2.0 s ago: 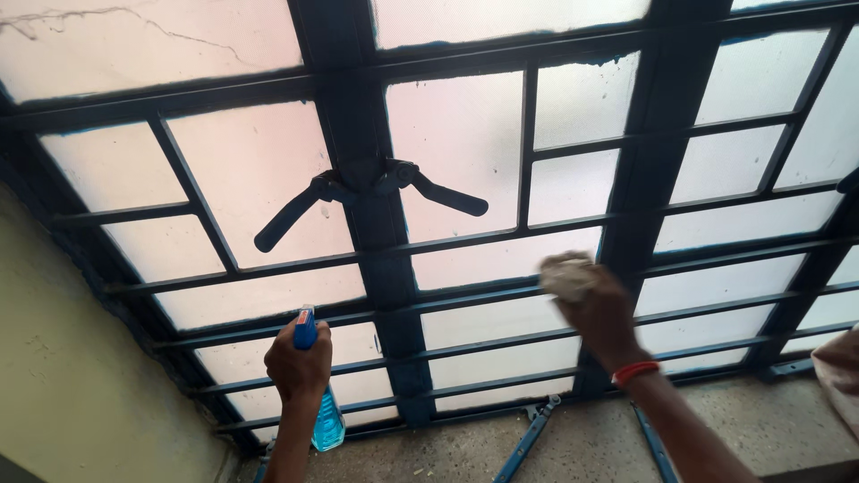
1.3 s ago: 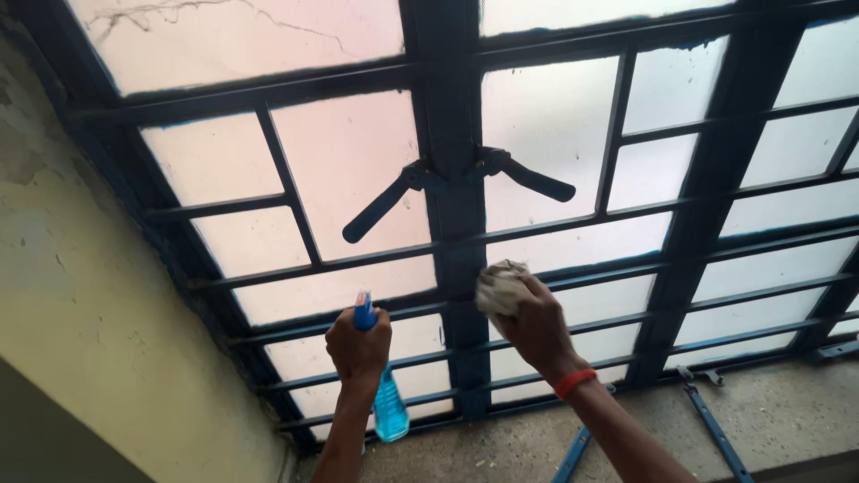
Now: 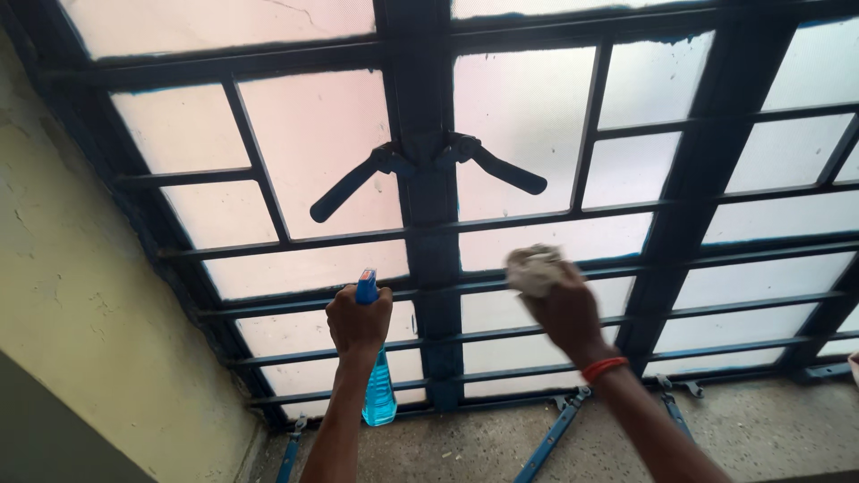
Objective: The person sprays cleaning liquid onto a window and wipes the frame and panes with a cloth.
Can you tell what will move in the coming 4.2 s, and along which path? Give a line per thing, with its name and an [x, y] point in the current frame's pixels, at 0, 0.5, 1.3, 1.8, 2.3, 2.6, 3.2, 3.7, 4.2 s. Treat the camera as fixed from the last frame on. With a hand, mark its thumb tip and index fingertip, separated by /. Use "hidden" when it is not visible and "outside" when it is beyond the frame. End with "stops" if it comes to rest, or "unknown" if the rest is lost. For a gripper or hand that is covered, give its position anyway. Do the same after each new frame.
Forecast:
blue spray bottle: [366, 293] [364, 286] [381, 281] [366, 297] [377, 289] [390, 283] [466, 278] [441, 292] [265, 319]
crumpled off-white cloth: [534, 270] [562, 265] [608, 270] [482, 273] [586, 264] [550, 271] [589, 260] [538, 279] [378, 283]
left hand: [379, 292]/[376, 310] [376, 290]/[376, 309] [388, 284]/[390, 302] [371, 298]/[370, 308] [386, 292]/[384, 307] [400, 290]/[401, 306] [474, 281]/[474, 304] [454, 283]/[453, 299] [269, 304]/[261, 306]
right hand: [518, 293]/[537, 264] [545, 286]/[560, 264] [583, 287]/[601, 267] [464, 298]/[467, 274] [569, 283]/[581, 263] [527, 281]/[544, 266] [568, 275]/[580, 257] [529, 295]/[538, 274] [382, 298]/[375, 274]

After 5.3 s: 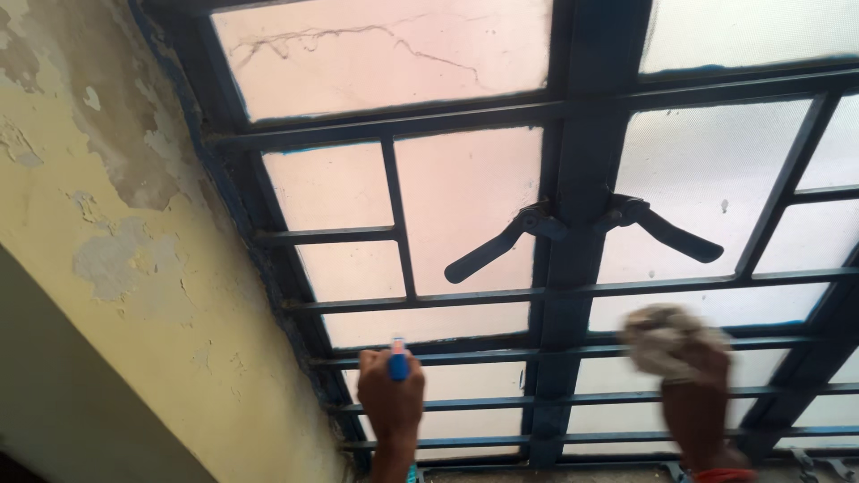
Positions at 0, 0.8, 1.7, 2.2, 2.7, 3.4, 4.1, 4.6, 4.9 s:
blue spray bottle: [399, 366] [563, 370] [645, 306] [665, 325] [615, 356] [653, 357] [612, 363] [614, 365] [623, 366]
crumpled off-white cloth: [667, 341] [825, 340] [818, 329] [760, 324] [651, 342] [813, 334] [696, 342] [797, 345] [783, 343]
left hand: [406, 353]/[401, 363] [574, 356]/[556, 355] [652, 295]/[655, 315] [671, 316]/[670, 333] [628, 349]/[618, 359] [665, 340]/[659, 356] [632, 346]/[624, 357] [631, 350]/[627, 364] [638, 352]/[635, 364]
right hand: [667, 360]/[668, 339] [800, 353]/[812, 331] [795, 342]/[804, 326] [755, 343]/[770, 323] [661, 360]/[663, 345] [801, 355]/[813, 332] [693, 364]/[690, 337] [793, 366]/[798, 338] [773, 363]/[783, 337]

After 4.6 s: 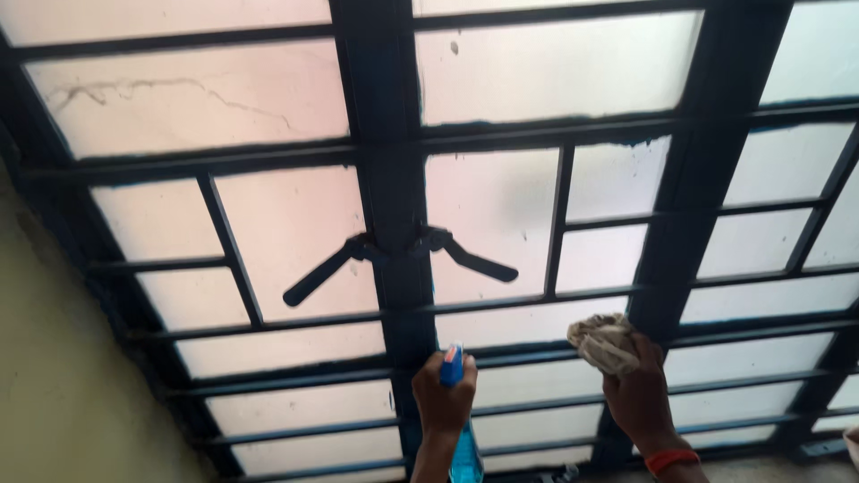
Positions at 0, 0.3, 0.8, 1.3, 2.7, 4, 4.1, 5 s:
blue spray bottle: [451, 372] [455, 371] [442, 368] [448, 366] [452, 375] [488, 347] [485, 348] [423, 373]
crumpled off-white cloth: [604, 342] [589, 341] [550, 338] [544, 341] [517, 350] [615, 336] [609, 338] [602, 339]
left hand: [464, 356]/[462, 370] [467, 357]/[465, 369] [454, 364]/[453, 383] [457, 362]/[459, 386] [465, 368]/[462, 389] [489, 344]/[488, 360] [490, 345]/[489, 362] [433, 352]/[430, 358]
right hand: [601, 361]/[604, 336] [582, 359]/[588, 336] [548, 362]/[550, 341] [548, 355]/[550, 334] [521, 366]/[522, 341] [606, 350]/[621, 328] [603, 352]/[618, 329] [592, 345]/[607, 333]

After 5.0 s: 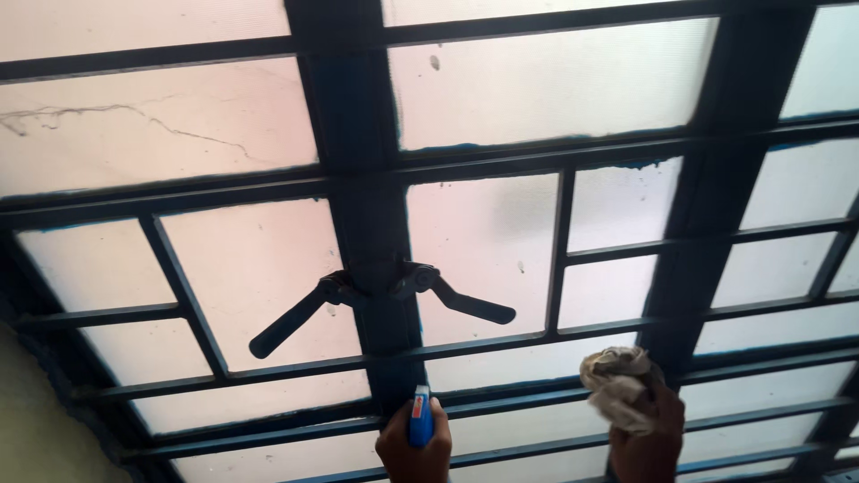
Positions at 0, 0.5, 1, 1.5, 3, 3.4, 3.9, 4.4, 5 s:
blue spray bottle: [420, 427] [424, 429] [417, 425] [430, 429] [420, 416] [423, 415] [423, 406] [409, 342] [397, 358]
crumpled off-white cloth: [619, 385] [554, 391] [462, 398] [588, 372] [594, 304] [594, 328] [587, 328] [583, 328] [552, 347]
left hand: [430, 402]/[428, 408] [434, 403]/[429, 406] [440, 412]/[430, 403] [448, 406]/[443, 405] [445, 411]/[444, 399] [445, 399]/[439, 393] [435, 394]/[438, 410] [424, 332]/[426, 350] [413, 340]/[416, 364]
right hand: [608, 392]/[624, 377] [553, 406]/[563, 378] [467, 422]/[468, 402] [571, 379]/[595, 360] [604, 337]/[602, 315] [598, 341]/[597, 315] [588, 352]/[590, 322] [584, 353]/[588, 327] [558, 377]/[551, 344]

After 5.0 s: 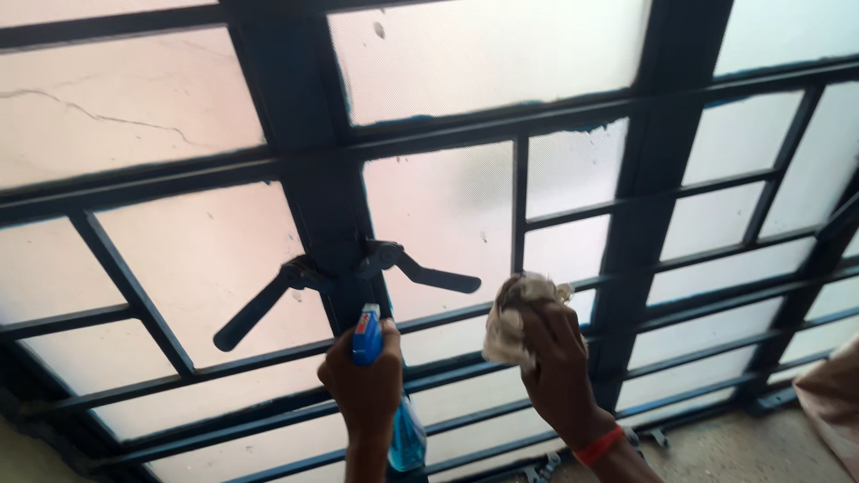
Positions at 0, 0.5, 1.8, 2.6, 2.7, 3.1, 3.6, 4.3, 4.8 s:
crumpled off-white cloth: [519, 315] [490, 321] [475, 313] [488, 321] [519, 330] [638, 273] [668, 269] [606, 284] [614, 274]
left hand: [382, 322]/[386, 346] [384, 328]/[390, 352] [387, 324]/[393, 344] [382, 327]/[389, 334] [382, 327]/[388, 334] [383, 325]/[385, 333] [387, 326]/[385, 325] stops
right hand: [526, 343]/[518, 312] [484, 339]/[489, 306] [460, 330]/[470, 303] [474, 346]/[472, 313] [508, 341]/[517, 309] [623, 293]/[630, 276] [658, 278]/[667, 263] [588, 290]/[600, 276] [593, 285]/[604, 261]

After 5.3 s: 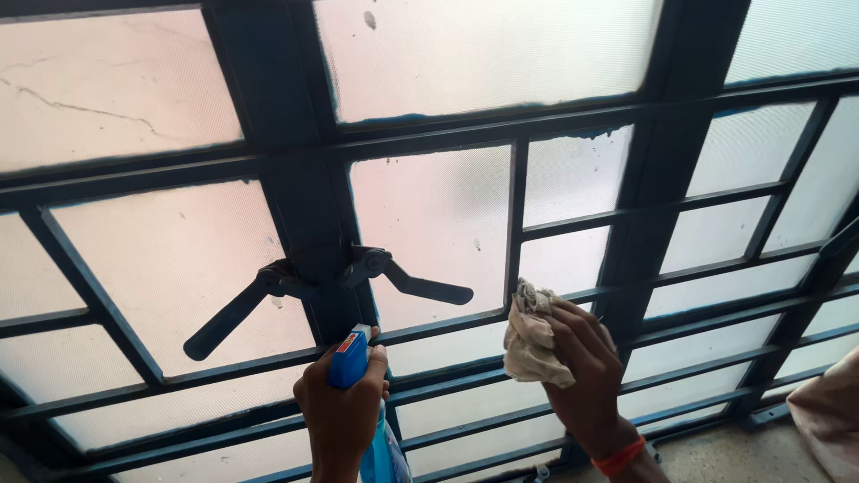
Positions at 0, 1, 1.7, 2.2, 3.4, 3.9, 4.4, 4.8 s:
crumpled off-white cloth: [537, 335] [485, 317] [536, 301] [538, 303] [457, 325] [411, 334] [483, 312] [417, 332]
right hand: [527, 337]/[538, 314] [482, 329]/[479, 309] [531, 333]/[546, 297] [543, 329]/[549, 299] [472, 344]/[474, 311] [420, 361]/[425, 322] [481, 332]/[491, 299] [430, 356]/[432, 315]

